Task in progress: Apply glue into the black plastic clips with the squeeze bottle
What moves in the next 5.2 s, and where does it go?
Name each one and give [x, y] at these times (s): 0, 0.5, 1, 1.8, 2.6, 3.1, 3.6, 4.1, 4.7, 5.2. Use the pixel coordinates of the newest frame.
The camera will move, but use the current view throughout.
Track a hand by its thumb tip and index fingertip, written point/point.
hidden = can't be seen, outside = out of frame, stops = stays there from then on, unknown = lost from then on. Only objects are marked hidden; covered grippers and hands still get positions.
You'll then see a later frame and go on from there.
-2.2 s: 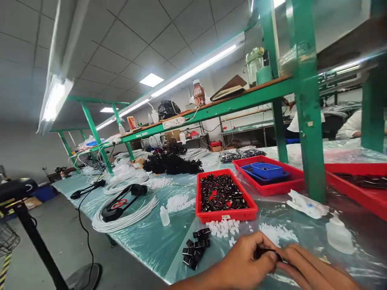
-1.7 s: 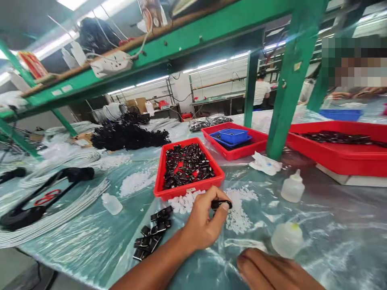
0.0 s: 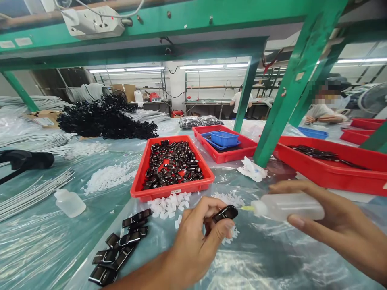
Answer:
translucent squeeze bottle with yellow nozzle: [288, 208] [295, 211] [295, 214] [296, 215] [299, 218] [301, 219] [300, 218] [297, 214] [299, 218] [300, 221]
glossy black plastic clip: [226, 214] [236, 228] [237, 231] [238, 234] [241, 238] [242, 238] [241, 238] [235, 234] [243, 238] [245, 241]
left hand: [231, 218]/[229, 215] [251, 240]/[238, 227] [249, 239]/[240, 232] [251, 242]/[241, 233] [257, 248]/[246, 231] [261, 253]/[246, 233] [257, 258]/[244, 232] [236, 242]/[238, 233] [237, 227]/[235, 256] [239, 232]/[235, 260]
right hand: [280, 211]/[271, 193] [285, 206]/[282, 202] [283, 211]/[286, 205] [285, 212]/[287, 206] [295, 219]/[289, 207] [288, 216]/[287, 204] [294, 218]/[286, 206] [290, 212]/[283, 204] [283, 215]/[276, 197] [292, 226]/[284, 210]

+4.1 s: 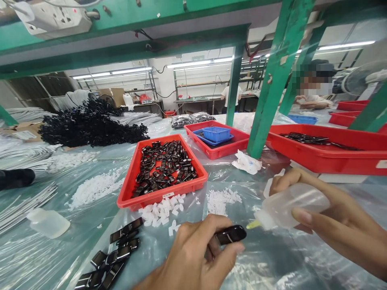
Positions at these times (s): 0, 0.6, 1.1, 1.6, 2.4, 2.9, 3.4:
translucent squeeze bottle with yellow nozzle: [293, 206] [295, 212] [296, 214] [295, 215] [293, 217] [294, 218] [279, 206]
glossy black plastic clip: [231, 235] [237, 241] [239, 245] [239, 246] [241, 251] [241, 251] [218, 213]
left hand: [232, 244]/[233, 233] [229, 231]/[230, 263] [231, 236]/[231, 267] [234, 236]/[231, 268] [231, 237]/[226, 269] [230, 238]/[226, 271] [211, 204]/[231, 224]
right hand: [285, 205]/[278, 196] [277, 210]/[269, 190] [288, 221]/[279, 203] [281, 214]/[269, 189] [287, 215]/[275, 193] [287, 215]/[280, 204] [272, 206]/[269, 188]

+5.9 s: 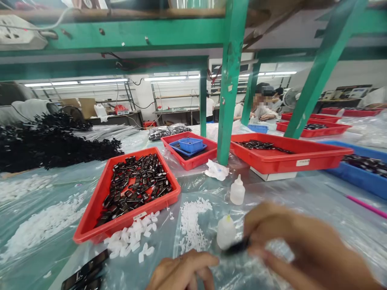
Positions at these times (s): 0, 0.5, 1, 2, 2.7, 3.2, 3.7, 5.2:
translucent squeeze bottle with yellow nozzle: [226, 232] [226, 232] [226, 232] [226, 232] [226, 232] [226, 232] [250, 201] [266, 197]
glossy black plastic clip: hidden hidden hidden [217, 222] [233, 240] [200, 204] [205, 208] [216, 222]
right hand: [258, 226]/[259, 231] [294, 153]/[290, 162] unknown

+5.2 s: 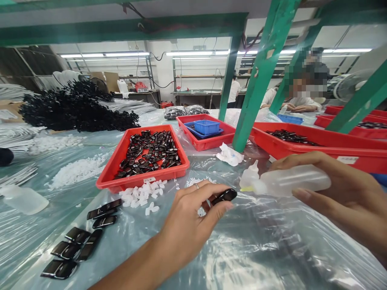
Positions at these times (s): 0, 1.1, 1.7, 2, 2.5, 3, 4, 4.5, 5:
translucent squeeze bottle with yellow nozzle: [291, 181] [292, 188] [293, 188] [293, 189] [293, 188] [297, 189] [307, 171] [302, 170] [294, 176]
glossy black plastic clip: [223, 197] [229, 205] [230, 206] [230, 206] [232, 207] [233, 209] [225, 200] [221, 193] [217, 189]
left hand: [232, 201]/[234, 196] [236, 208]/[241, 202] [237, 210]/[244, 204] [237, 210]/[245, 202] [236, 209]/[244, 195] [238, 213]/[241, 184] [226, 204]/[218, 203] [225, 196]/[216, 190] [226, 187]/[229, 185]
right hand: [283, 184]/[277, 170] [283, 190]/[277, 178] [285, 190]/[279, 178] [285, 191]/[278, 177] [283, 186]/[278, 169] [289, 191]/[282, 175] [302, 171]/[289, 163] [305, 163]/[283, 163] [293, 169]/[278, 166]

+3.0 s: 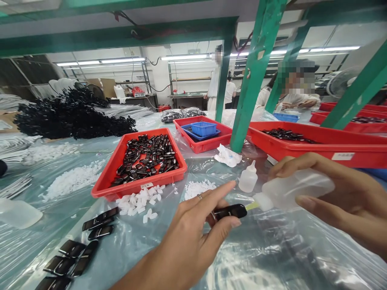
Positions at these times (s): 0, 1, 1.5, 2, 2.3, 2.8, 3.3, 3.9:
translucent squeeze bottle with yellow nozzle: [294, 190] [313, 167] [316, 166] [308, 172] [303, 176] [302, 184] [304, 189] [317, 192]
glossy black plastic clip: [231, 213] [223, 203] [218, 197] [214, 193] [221, 197] [228, 208] [231, 214] [233, 219]
left hand: [237, 217]/[238, 186] [224, 208]/[216, 207] [222, 200]/[213, 194] [222, 190]/[226, 188] [226, 188]/[234, 212] [229, 197]/[231, 230] [226, 203]/[217, 240] [225, 207]/[220, 244]
right hand: [286, 192]/[279, 175] [298, 171]/[285, 163] [300, 163]/[279, 163] [289, 169]/[274, 167] [282, 179]/[271, 172] [281, 187]/[269, 178] [287, 195]/[273, 180] [287, 190]/[277, 177]

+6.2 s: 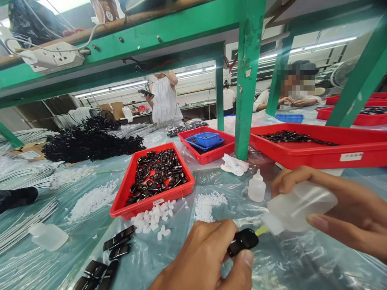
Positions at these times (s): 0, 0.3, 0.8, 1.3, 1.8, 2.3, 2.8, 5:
translucent squeeze bottle with yellow nozzle: [299, 207] [292, 185] [252, 214] stops
glossy black plastic clip: [243, 242] [231, 223] [225, 216] [227, 217] [252, 248] [255, 264] [235, 223] hidden
left hand: [244, 257]/[234, 261] [234, 228]/[238, 237] [232, 218]/[239, 230] [235, 221]/[233, 238] [253, 254]/[253, 266] [258, 273]/[263, 275] [231, 222]/[224, 236] [120, 259]/[117, 252]
right hand: [297, 209]/[282, 189] [291, 188]/[274, 170] [252, 223]/[246, 205] [291, 270]/[292, 277] [265, 245]/[270, 248] [269, 267]/[267, 260] [274, 207]/[279, 215] [284, 267]/[265, 229]

